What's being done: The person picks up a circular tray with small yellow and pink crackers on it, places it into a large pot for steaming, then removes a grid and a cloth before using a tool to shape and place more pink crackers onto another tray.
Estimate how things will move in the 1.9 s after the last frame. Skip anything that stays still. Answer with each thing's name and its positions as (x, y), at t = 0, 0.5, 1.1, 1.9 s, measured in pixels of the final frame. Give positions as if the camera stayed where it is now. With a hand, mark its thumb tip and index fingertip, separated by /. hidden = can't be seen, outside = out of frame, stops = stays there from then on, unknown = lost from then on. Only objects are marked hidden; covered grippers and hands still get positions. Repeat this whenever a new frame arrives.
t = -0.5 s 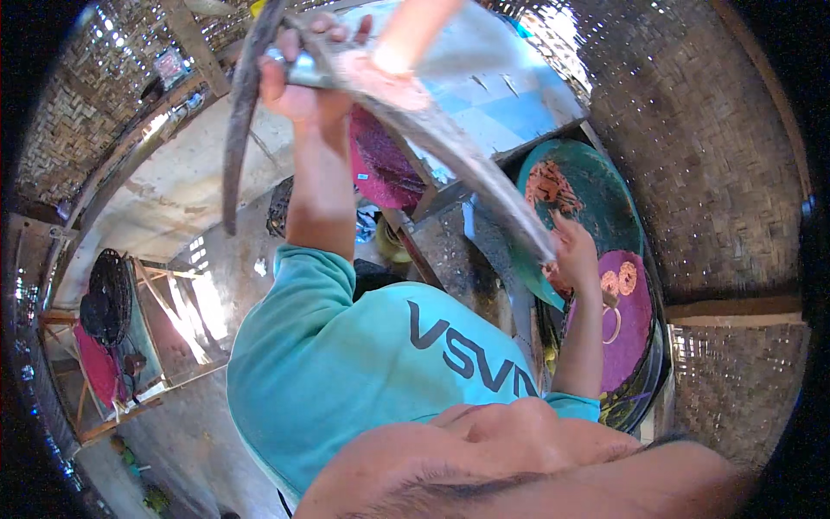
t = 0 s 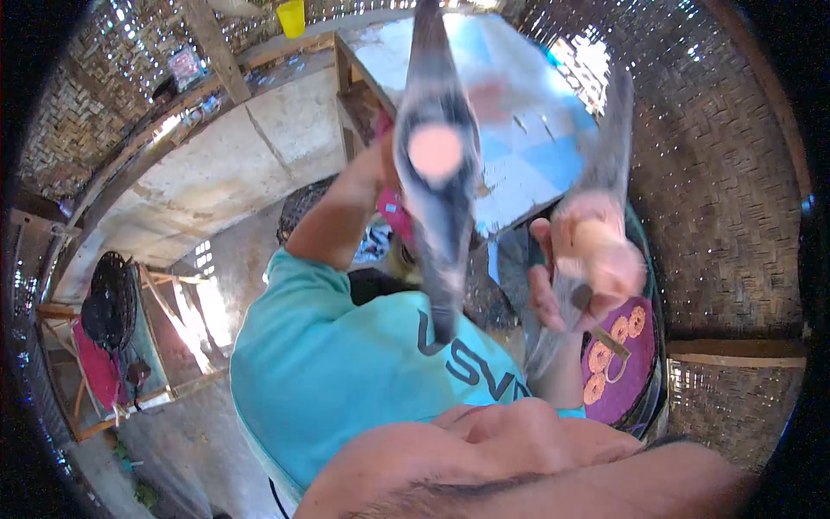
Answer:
dough press mold with dark wooden handles: (434, 156) (470, 203) (371, 241) hidden
wooden press plunger with crossbar handle: (593, 234) (538, 221) (408, 247) (180, 193)
left hand: (468, 178)/(498, 127) (474, 251)/(487, 221) (388, 285)/(394, 248) (186, 172)/(201, 163)
right hand: (624, 280)/(554, 221) (506, 319)/(571, 266) (391, 329)/(431, 261) (404, 214)/(391, 221)

